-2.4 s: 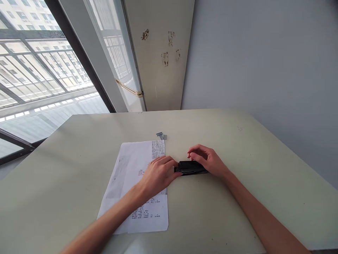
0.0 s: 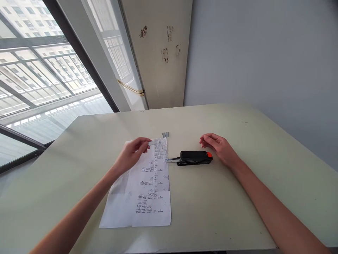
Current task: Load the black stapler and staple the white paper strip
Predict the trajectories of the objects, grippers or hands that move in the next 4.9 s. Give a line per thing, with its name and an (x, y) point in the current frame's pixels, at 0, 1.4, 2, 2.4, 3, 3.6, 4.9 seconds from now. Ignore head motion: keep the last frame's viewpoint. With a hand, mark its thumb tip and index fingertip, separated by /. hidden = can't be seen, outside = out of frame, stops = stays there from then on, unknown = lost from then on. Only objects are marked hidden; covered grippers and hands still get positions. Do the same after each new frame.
black stapler: (195, 158) (195, 158) (195, 158) (195, 159) (196, 159) (194, 159) (193, 169)
white printed paper: (140, 183) (140, 183) (140, 183) (140, 183) (140, 183) (139, 181) (156, 207)
left hand: (149, 143)/(151, 143) (168, 160)/(170, 160) (169, 161)/(170, 161) (168, 168)/(169, 166) (185, 164)/(180, 163) (153, 142)/(151, 139) (165, 194)/(170, 180)
right hand: (205, 136)/(201, 142) (203, 138)/(201, 144) (202, 140)/(201, 144) (200, 139)/(197, 146) (204, 135)/(196, 145) (191, 160)/(192, 156) (192, 151)/(189, 155)

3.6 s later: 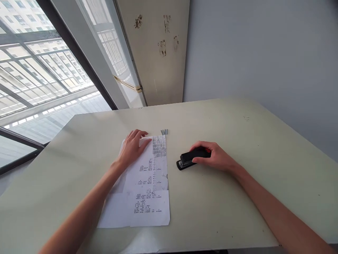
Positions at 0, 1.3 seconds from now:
black stapler: (194, 157) (193, 168)
white printed paper: (138, 181) (154, 208)
left hand: (152, 141)/(150, 137) (164, 194)/(169, 180)
right hand: (191, 159)/(192, 155) (191, 149)/(188, 153)

